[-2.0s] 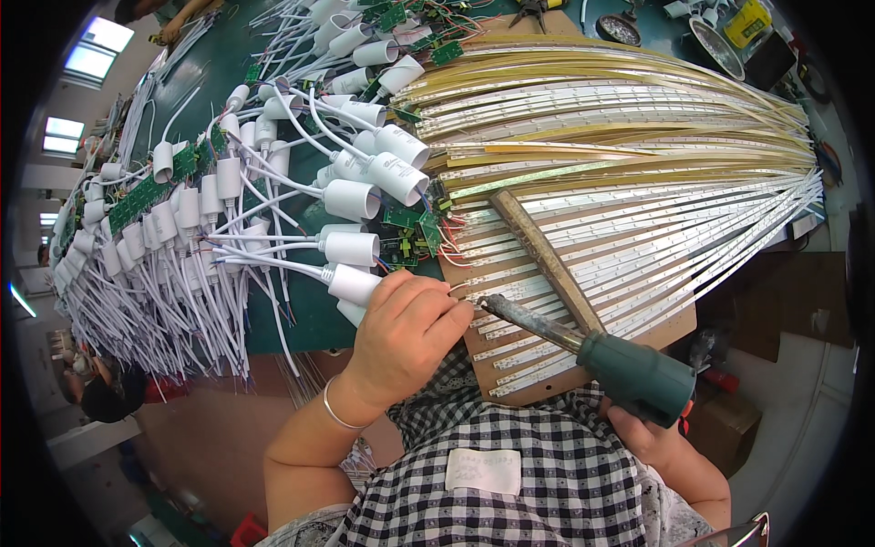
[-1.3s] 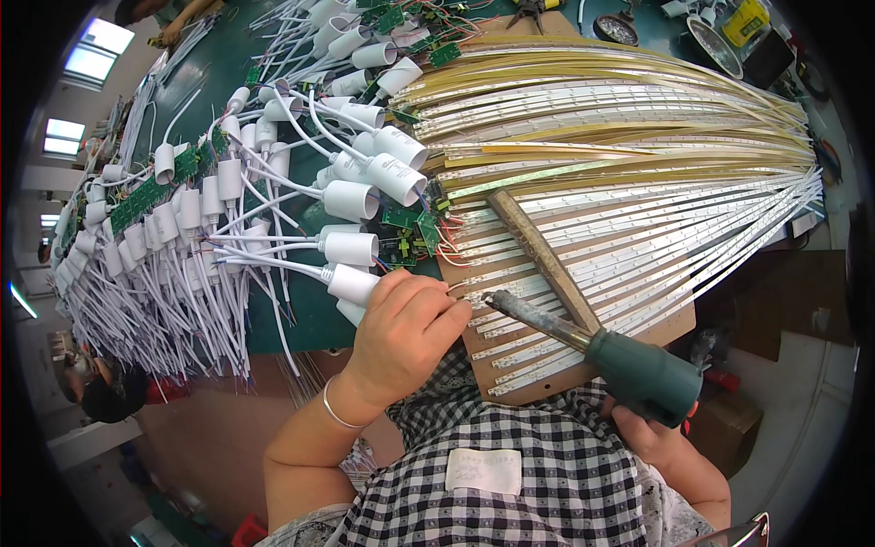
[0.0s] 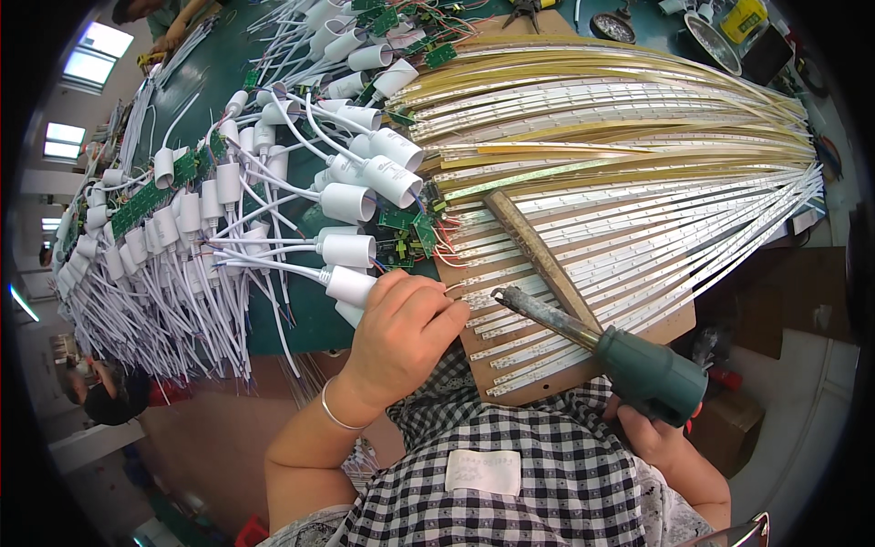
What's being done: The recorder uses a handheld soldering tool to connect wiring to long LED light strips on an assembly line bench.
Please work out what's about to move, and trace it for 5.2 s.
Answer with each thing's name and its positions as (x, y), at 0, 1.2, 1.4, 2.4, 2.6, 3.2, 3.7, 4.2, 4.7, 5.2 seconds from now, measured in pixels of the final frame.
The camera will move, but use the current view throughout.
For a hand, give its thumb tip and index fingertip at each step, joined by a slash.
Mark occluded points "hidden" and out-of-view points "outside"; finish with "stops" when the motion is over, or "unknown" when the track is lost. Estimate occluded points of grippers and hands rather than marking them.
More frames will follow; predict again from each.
green soldering gun: (634, 366) (629, 362) (626, 361) (647, 352) (644, 353) (642, 357) (643, 359) (658, 350) (683, 328) (701, 327)
left hand: (451, 319)/(461, 310) (457, 309)/(458, 306) (459, 309)/(460, 305) (457, 309)/(461, 306) (457, 309)/(461, 306) (459, 308)/(458, 305) (451, 316)/(457, 301) (424, 294)/(430, 282) (373, 241)/(367, 232) (394, 14)/(383, 2)
right hand: (624, 413)/(617, 363) (615, 409)/(610, 388) (613, 407)/(607, 386) (626, 407)/(627, 348) (627, 408)/(629, 349) (624, 410)/(625, 354) (624, 412)/(629, 354) (638, 401)/(638, 349) (656, 378)/(655, 330) (671, 375)/(671, 331)

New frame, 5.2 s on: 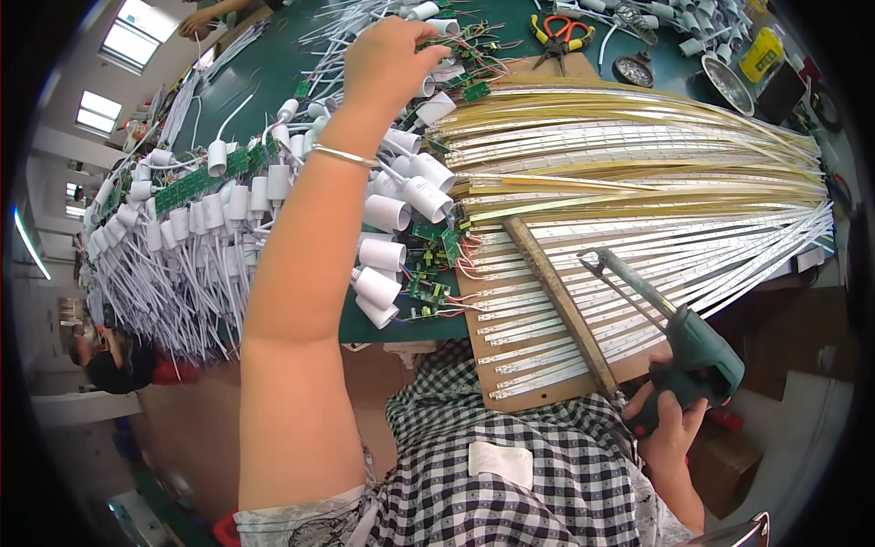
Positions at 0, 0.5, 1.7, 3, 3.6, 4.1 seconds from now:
green soldering gun: (694, 350) (692, 352) (645, 376) (614, 390) (639, 386) (626, 391)
left hand: (441, 51)/(432, 37) (449, 44)/(446, 40) (458, 332)/(473, 324) stops
right hand: (663, 392)/(667, 353) (661, 394)/(666, 358) (620, 422)/(630, 370) (598, 429)/(595, 409) (615, 430)/(610, 383) (606, 427)/(600, 403)

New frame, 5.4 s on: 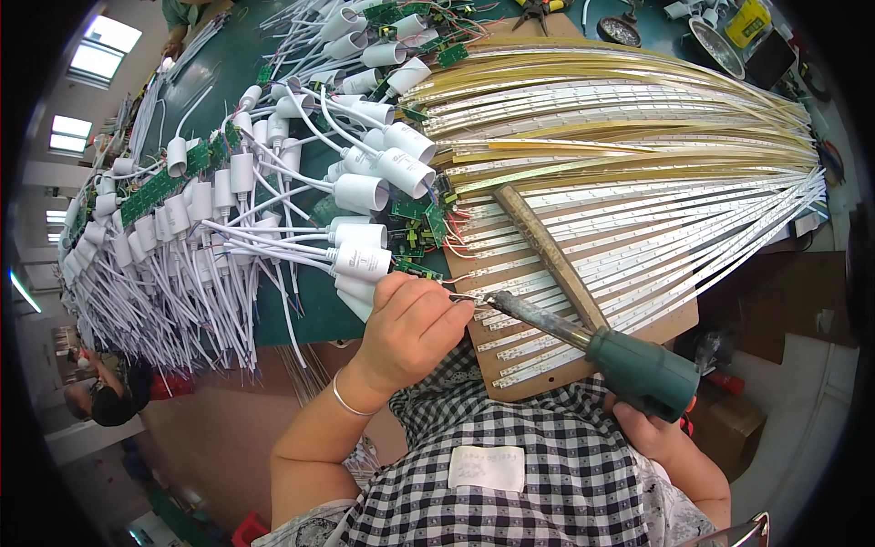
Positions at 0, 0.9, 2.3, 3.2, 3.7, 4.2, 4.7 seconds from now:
green soldering gun: (628, 366) (636, 364) (637, 367) (553, 249) (524, 263) (581, 236) (690, 374)
white lamp socket with cable and circuit board: (362, 263) (365, 264) (363, 262) (366, 245) (371, 244) (366, 247) (362, 251)
left hand: (452, 322)/(467, 309) (456, 322)/(470, 310) (458, 316)/(466, 311) (478, 304)/(478, 300) (479, 311)/(481, 304) (476, 314)/(482, 307) (465, 313)/(475, 304)
right hand: (612, 409)/(603, 384) (622, 407)/(616, 361) (619, 406)/(611, 374) (522, 318)/(527, 282) (493, 332)/(516, 265) (532, 306)/(557, 265) (651, 399)/(644, 366)

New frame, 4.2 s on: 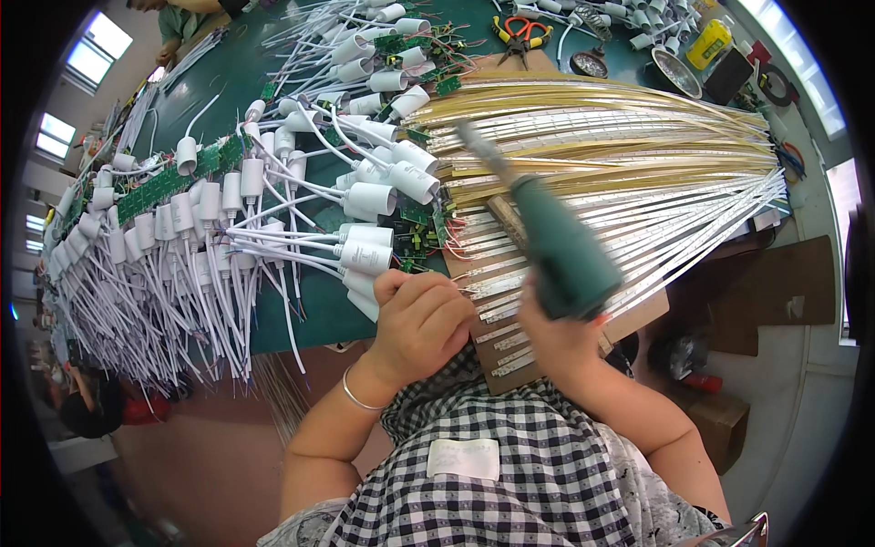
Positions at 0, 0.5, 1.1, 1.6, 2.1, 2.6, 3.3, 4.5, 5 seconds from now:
green soldering gun: (556, 241) (665, 360) (604, 364) (597, 359) (631, 351) (655, 327) (678, 307) (674, 315) (674, 302)
left hand: (466, 314)/(472, 305) (455, 314)/(465, 304) (451, 315)/(459, 302) (453, 313)/(462, 299) (453, 312)/(461, 297) (452, 312)/(460, 298) (383, 72)/(398, 63) (406, 112)/(413, 104) (398, 88)/(398, 84)
right hand: (516, 304)/(536, 266) (631, 387)/(621, 357) (596, 397)/(584, 371) (587, 397)/(581, 372) (617, 388)/(607, 346) (632, 366)/(633, 323) (653, 348)/(655, 305) (647, 359)/(648, 317) (648, 349)/(650, 307)

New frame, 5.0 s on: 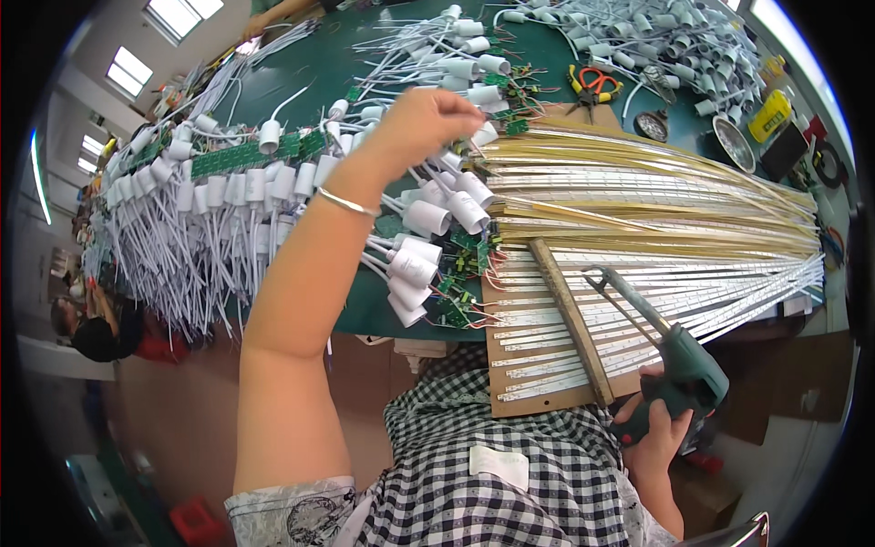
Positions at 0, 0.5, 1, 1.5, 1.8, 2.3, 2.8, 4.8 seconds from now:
green soldering gun: (686, 364) (677, 364) (651, 381) (580, 298) (562, 297) (685, 322) (725, 333) (737, 338)
left hand: (474, 121)/(474, 117) (391, 238)/(399, 222) (465, 349)/(476, 344) (464, 353)/(470, 353) (466, 351)/(472, 352) (386, 105)/(388, 101) (500, 106)/(499, 113) outside
right hand: (653, 403)/(663, 365) (643, 405)/(654, 364) (620, 418)/(631, 372) (560, 345)/(556, 300) (540, 349)/(533, 302) (660, 360)/(653, 323) (705, 360)/(698, 324) (710, 370)/(706, 332)

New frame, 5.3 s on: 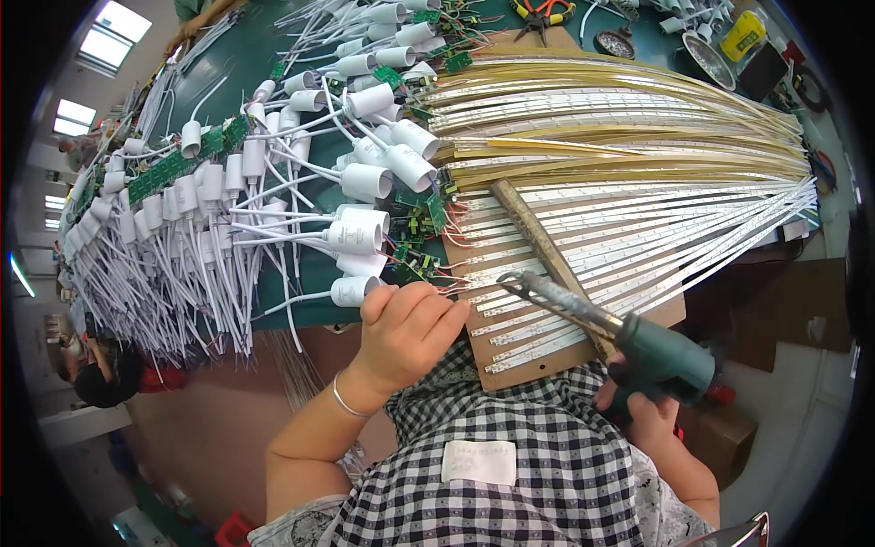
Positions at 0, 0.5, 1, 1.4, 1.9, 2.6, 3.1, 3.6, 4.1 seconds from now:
green soldering gun: (651, 353) (621, 367) (610, 368) (605, 369) (610, 376) (611, 375) (606, 371) (609, 373) (634, 365)
right hand: (630, 399)/(621, 352) (608, 403)/(594, 361) (593, 401)/(585, 377) (590, 406)/(583, 381) (593, 409)/(586, 383) (595, 411)/(588, 382) (592, 410)/(588, 378) (593, 408)/(586, 381) (612, 408)/(606, 358)

